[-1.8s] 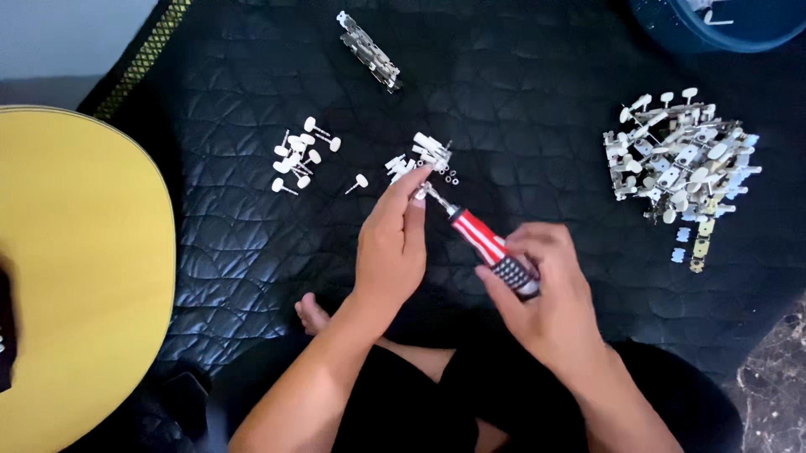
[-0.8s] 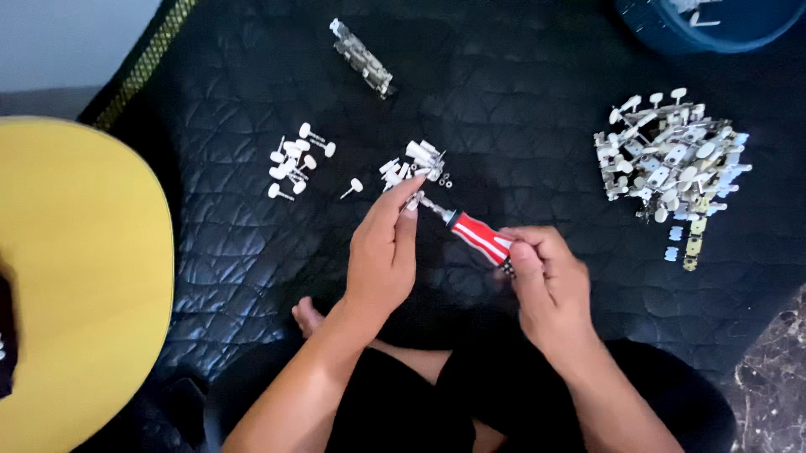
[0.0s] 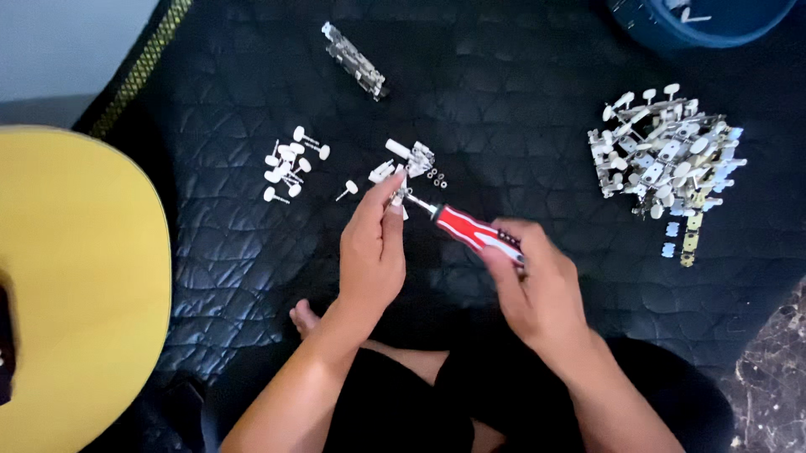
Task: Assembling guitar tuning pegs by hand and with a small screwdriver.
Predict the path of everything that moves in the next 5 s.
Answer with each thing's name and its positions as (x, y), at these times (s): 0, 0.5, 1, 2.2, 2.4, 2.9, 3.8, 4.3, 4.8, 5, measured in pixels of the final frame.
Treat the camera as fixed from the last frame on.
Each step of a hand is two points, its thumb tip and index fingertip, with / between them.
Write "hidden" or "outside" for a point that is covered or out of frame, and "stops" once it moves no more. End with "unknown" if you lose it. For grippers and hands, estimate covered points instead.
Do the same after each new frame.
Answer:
screwdriver with stars-and-stripes handle: (469, 232) (462, 244) (470, 238) (479, 291) (484, 292) (518, 281) (521, 247) (513, 243) (488, 215) (465, 205)
metal tuner plate with white knobs: (405, 180) (410, 182) (413, 179) (466, 222) (466, 222) (467, 224) (471, 227) (474, 229) (427, 190) (422, 186)
left hand: (393, 204)/(403, 171) (397, 206)/(412, 176) (403, 208)/(411, 177) (443, 244)/(465, 209) (444, 244)/(467, 212) (445, 249)/(467, 215) (450, 251)/(469, 217) (454, 251)/(473, 217) (423, 220)/(431, 187) (417, 216)/(421, 181)
right hand: (489, 250)/(496, 228) (464, 270)/(471, 240) (485, 257)/(485, 230) (483, 274)/(475, 256) (482, 277)/(475, 253) (470, 263)/(483, 252) (484, 243)/(478, 256) (484, 241)/(476, 259) (475, 216)/(469, 210) (463, 224)/(471, 203)

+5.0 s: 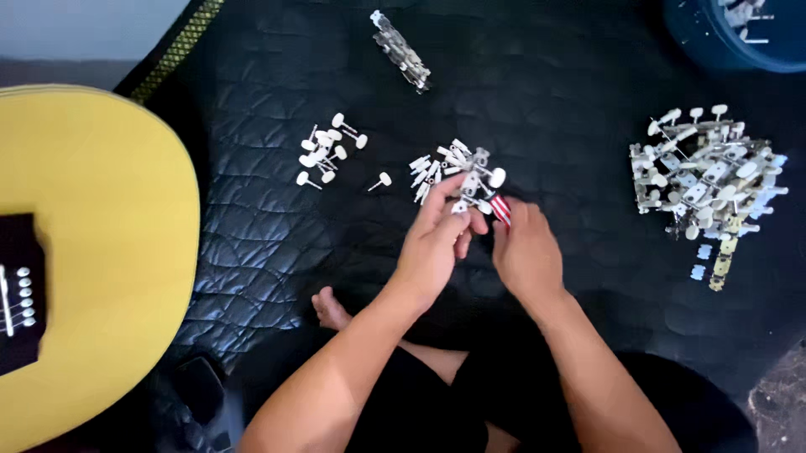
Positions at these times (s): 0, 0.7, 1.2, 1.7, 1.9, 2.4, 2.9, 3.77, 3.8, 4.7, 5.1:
screwdriver with stars-and-stripes handle: (500, 209) (524, 208) (532, 216) stops
metal tuner plate with white knobs: (470, 186) (396, 146) (334, 137) (257, 135) (260, 129) (436, 166) (506, 213) (501, 225) (500, 224) (488, 215) (493, 219)
tuning peg with white oval knob: (380, 181) hidden hidden (375, 188) (406, 204) (535, 268) (510, 260) (488, 273) (488, 272) (492, 256) (497, 259)
left hand: (463, 216)/(468, 181) (394, 169)/(396, 140) (349, 160)/(328, 133) (274, 151)/(254, 130) (281, 154)/(257, 128) (446, 188)/(461, 173) (492, 228)/(512, 221) (486, 239)/(505, 238) (484, 239)/(503, 237) (482, 227)/(499, 226) (487, 233)/(501, 237)
right hand: (498, 228)/(509, 208) (519, 230)/(528, 204) (457, 245)/(450, 222) (389, 204)/(377, 185) (397, 230)/(399, 223) (527, 277)/(528, 254) (513, 272)/(516, 254) (491, 277)/(480, 261) (490, 277)/(480, 261) (490, 282)/(503, 246) (496, 289)/(513, 250)

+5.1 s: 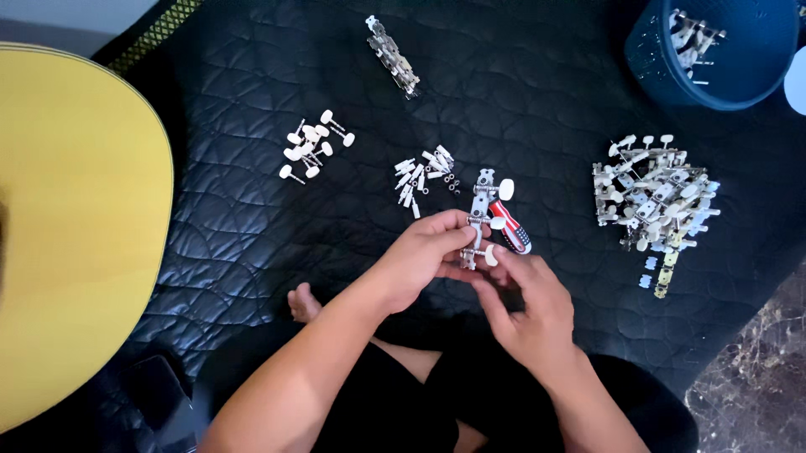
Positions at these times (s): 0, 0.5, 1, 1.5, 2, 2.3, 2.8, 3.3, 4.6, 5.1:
metal tuner plate with white knobs: (477, 218) (484, 226) (494, 223) (506, 223) (513, 226) (501, 223) (479, 201) (409, 146) (531, 220) (535, 223)
tuning peg with white oval knob: (482, 254) (486, 267) (499, 264) (498, 266) (498, 266) (512, 265) (489, 241) (411, 189) (511, 265) (511, 265)
left hand: (471, 230)/(484, 235) (480, 241)/(488, 244) (483, 244)/(497, 233) (489, 249)/(503, 234) (494, 255)/(505, 236) (491, 249)/(501, 232) (472, 227)/(480, 210) (396, 170)/(411, 161) (495, 260)/(507, 226) (495, 264)/(511, 230)
right hand: (478, 284)/(497, 247) (468, 278)/(479, 255) (483, 274)/(495, 254) (484, 276)/(498, 257) (484, 275)/(511, 254) (496, 272)/(539, 244) (486, 260)/(505, 239) (448, 257)/(449, 232) (529, 253)/(532, 240) (516, 261)/(523, 248)

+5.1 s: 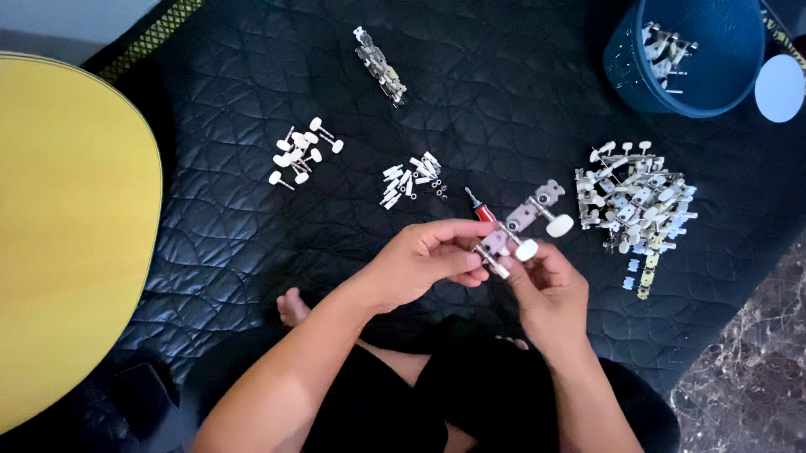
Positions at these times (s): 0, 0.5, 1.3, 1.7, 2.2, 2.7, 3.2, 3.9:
metal tuner plate with white knobs: (518, 223) (527, 237) (526, 245) (521, 239) (503, 218) (484, 226) (491, 209) (496, 212)
tuning peg with white oval knob: (495, 264) (500, 277) (499, 282) (496, 276) (489, 256) (470, 261) (486, 252) (487, 255)
left hand: (479, 263)/(494, 230) (483, 273)/(498, 241) (481, 276)/(498, 255) (477, 268)/(500, 248) (474, 256)/(485, 232) (462, 263)/(471, 242) (471, 253)/(481, 233) (470, 255)/(479, 229)
right hand: (501, 261)/(507, 248) (500, 266)/(504, 263) (491, 258)/(506, 259) (497, 261)/(514, 255) (488, 265)/(492, 248) (477, 272)/(468, 262) (492, 266)/(502, 244) (495, 267)/(489, 245)

